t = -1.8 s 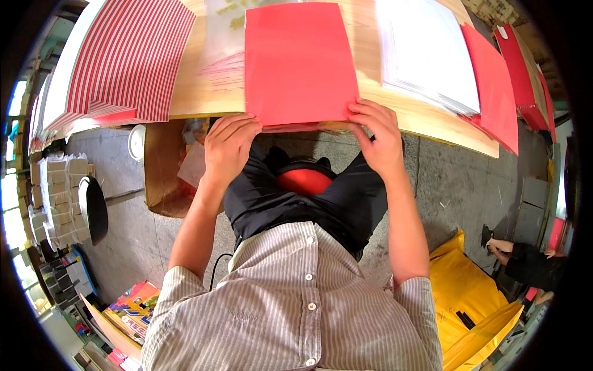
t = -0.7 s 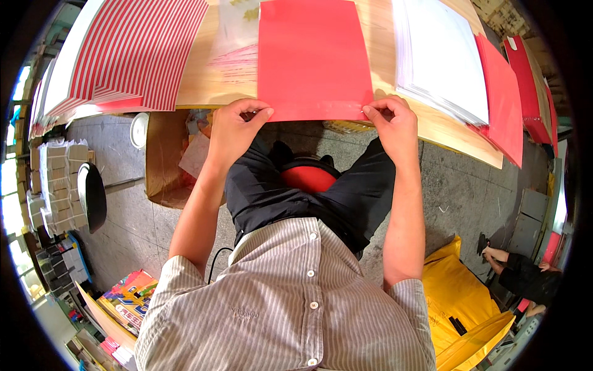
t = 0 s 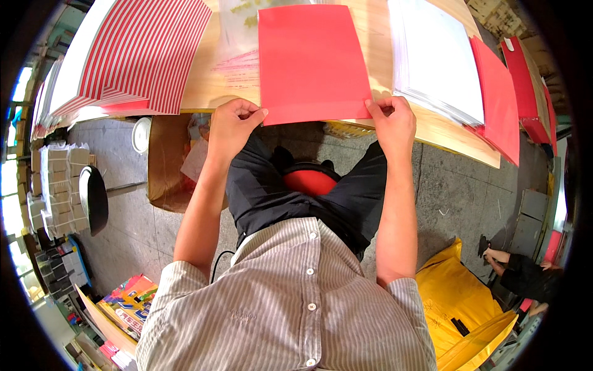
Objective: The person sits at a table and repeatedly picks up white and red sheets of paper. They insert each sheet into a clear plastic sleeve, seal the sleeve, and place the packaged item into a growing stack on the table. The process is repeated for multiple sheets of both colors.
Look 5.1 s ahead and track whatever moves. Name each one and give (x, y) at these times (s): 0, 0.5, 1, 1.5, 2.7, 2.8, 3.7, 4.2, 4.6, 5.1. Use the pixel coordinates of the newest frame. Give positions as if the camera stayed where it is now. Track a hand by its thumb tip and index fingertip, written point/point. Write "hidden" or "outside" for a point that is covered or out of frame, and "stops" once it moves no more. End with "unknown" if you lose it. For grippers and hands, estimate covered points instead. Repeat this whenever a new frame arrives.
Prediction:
red paper pack in clear sleeve: (313, 64) (313, 63) (314, 60) (312, 61) (507, 98) (507, 105) (499, 99) stops
left hand: (263, 112)/(257, 112) (313, 138)/(320, 109) (312, 136)/(317, 105) (262, 122)/(269, 103) (252, 72)/(249, 47) (252, 72)/(250, 47) (255, 68)/(242, 46) (261, 68)/(245, 46) (261, 69)/(244, 47) (271, 88)/(258, 51)
right hand: (371, 103)/(381, 106) (335, 130)/(329, 107) (372, 129)/(372, 105) (353, 143)/(356, 129) (511, 147)/(512, 141) (513, 149)/(512, 143) (418, 122)/(413, 121) (315, 51)/(325, 34) (321, 64)/(334, 45) (319, 65)/(329, 48)

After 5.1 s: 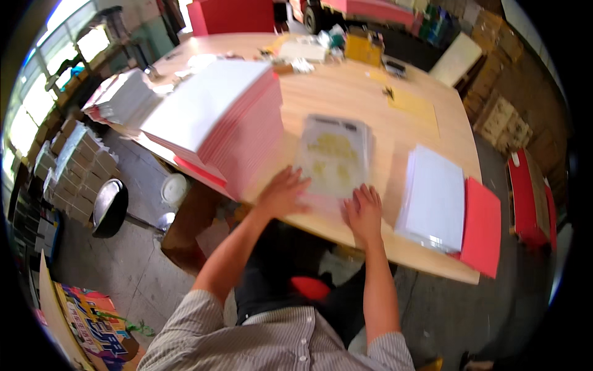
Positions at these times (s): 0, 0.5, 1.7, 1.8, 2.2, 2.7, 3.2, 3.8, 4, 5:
bundle of white paper sheets: (204, 102) (204, 102) (211, 99) (211, 99) (211, 98) (211, 97) (210, 89) (211, 91) (210, 85) (162, 59)
left hand: (310, 209)/(309, 178) (313, 210)/(311, 181) (187, 146)/(197, 131) (186, 145)/(196, 131) (180, 139)/(194, 127) (180, 137)/(193, 127) (180, 130)/(183, 121) (181, 137)/(193, 120) (180, 135)/(192, 115) (130, 64)/(126, 67)
right hand: (349, 202)/(359, 190) (345, 210)/(358, 195) (347, 211)/(357, 194) (347, 211)/(357, 194) (347, 211)/(356, 195) (348, 211)/(356, 194) (347, 210)/(356, 194) (347, 211)/(356, 195) (346, 210)/(355, 195) (370, 209)/(383, 191)

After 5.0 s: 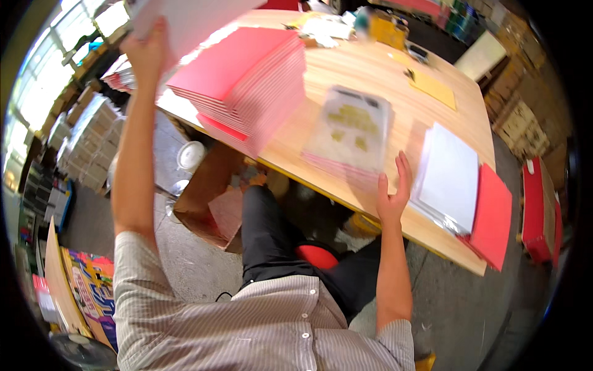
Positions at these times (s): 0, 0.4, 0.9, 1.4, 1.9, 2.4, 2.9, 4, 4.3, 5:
bundle of white paper sheets: (190, 19) (359, 136) (358, 165) (346, 173) (346, 176) (361, 168) (361, 168) (359, 262) (358, 260) (352, 257)
left hand: (161, 18)/(156, 22) (282, 113)/(283, 107) (305, 141)/(307, 128) (305, 158)/(306, 143) (301, 162)/(303, 147) (318, 154)/(318, 138) (320, 159)/(321, 141) (337, 155)/(344, 144) (338, 159)/(342, 150) (335, 158)/(338, 151)
right hand: (383, 175)/(397, 158) (432, 204)/(442, 167) (393, 200)/(400, 188) (379, 201)/(385, 186) (379, 212)/(385, 203) (394, 201)/(399, 190) (388, 201)/(395, 190) (379, 301)/(387, 289) (379, 298)/(387, 287) (374, 294)/(384, 282)

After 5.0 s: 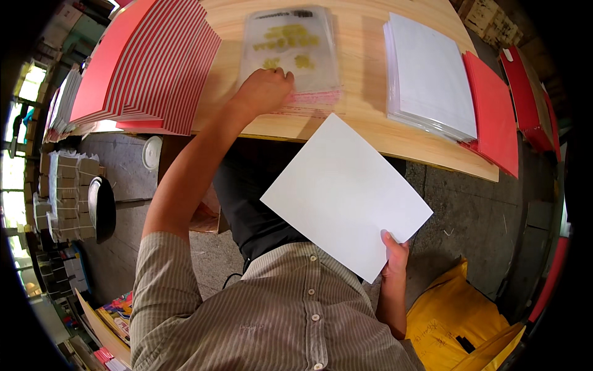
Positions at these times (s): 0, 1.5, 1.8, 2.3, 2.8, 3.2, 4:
bundle of white paper sheets: (345, 196) (375, 199) (374, 198) (371, 201) (375, 198) (377, 194) (367, 192)
clear plastic sleeve with gold print: (291, 54) (314, 94) (313, 92) (309, 90) (311, 91) (307, 93) (303, 95)
left hand: (281, 91)/(281, 82) (320, 143)/(316, 143) (319, 147)/(316, 147) (305, 148)/(304, 147) (304, 151)/(306, 149) (307, 156)/(308, 153) (295, 175)/(305, 169)
right hand: (383, 233)/(390, 215) (397, 247)/(409, 232) (396, 244)/(406, 230) (395, 245)/(405, 231) (398, 244)/(405, 230) (397, 240)/(403, 227) (394, 236)/(399, 222)

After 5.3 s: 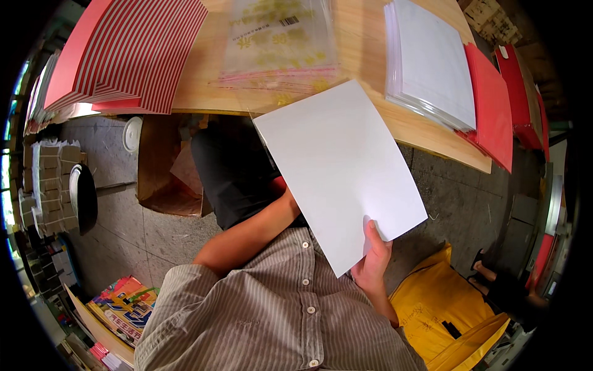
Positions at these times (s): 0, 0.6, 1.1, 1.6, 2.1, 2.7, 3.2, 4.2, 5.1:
bundle of white paper sheets: (341, 170) (336, 136) (328, 134) (333, 100) (319, 67) (312, 72) stops
clear plastic sleeve with gold print: (298, 83) (308, 93) (310, 98) (333, 103) (319, 72) (312, 77) stops
thin adhesive backing strip: hidden hidden hidden hidden hidden (323, 144) (314, 145) (359, 147) (243, 168)
left hand: (316, 160)/(332, 161) (324, 175)/(338, 171) (304, 162)/(331, 161) (324, 171)/(334, 168) (306, 131)/(319, 129) (267, 141)/(277, 144) (281, 149)/(281, 143) (357, 143)/(364, 142) (213, 190)/(214, 190)
right hand: (372, 221)/(373, 206) (358, 181)/(360, 169) (357, 198)/(350, 191) (355, 156)/(348, 147) (331, 113)/(325, 109) (372, 146)/(363, 154) (360, 143)/(354, 139) (371, 135)/(360, 137) (375, 139)/(370, 138)

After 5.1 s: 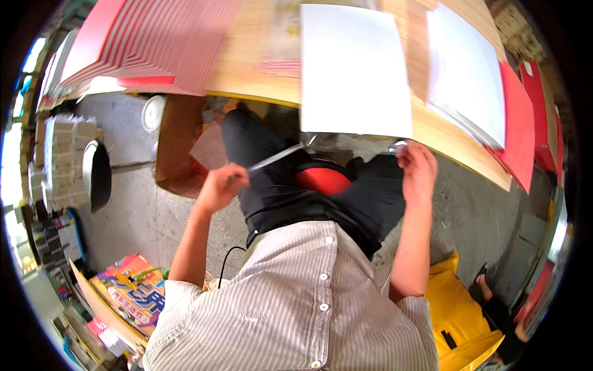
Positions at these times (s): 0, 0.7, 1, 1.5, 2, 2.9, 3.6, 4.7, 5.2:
bundle of white paper sheets: (355, 70) (355, 69) (357, 71) (359, 71) (356, 72) (354, 71) (353, 70) (359, 70) (378, 49)
clear plastic sleeve with gold print: (355, 75) (354, 75) (357, 76) (359, 74) (356, 73) (354, 72) (352, 71) (359, 70) (378, 49)
thin adhesive backing strip: (275, 158) (177, 138) hidden hidden hidden hidden hidden hidden hidden
left hand: (241, 178)/(243, 177) (193, 154)/(171, 134) (225, 147)/(210, 118) (316, 134)/(319, 130) (311, 124)/(311, 119) (309, 119)/(302, 116) (297, 115)/(294, 114) (313, 108)/(320, 109) (311, 120)/(315, 105)
right hand: (411, 143)/(406, 142) (415, 142)/(408, 142) (415, 144)/(408, 143) (399, 165)/(422, 138) (396, 130)/(399, 127) (399, 121)/(404, 123) (419, 121)/(425, 114) (376, 158)/(371, 146) (402, 117)/(398, 107)

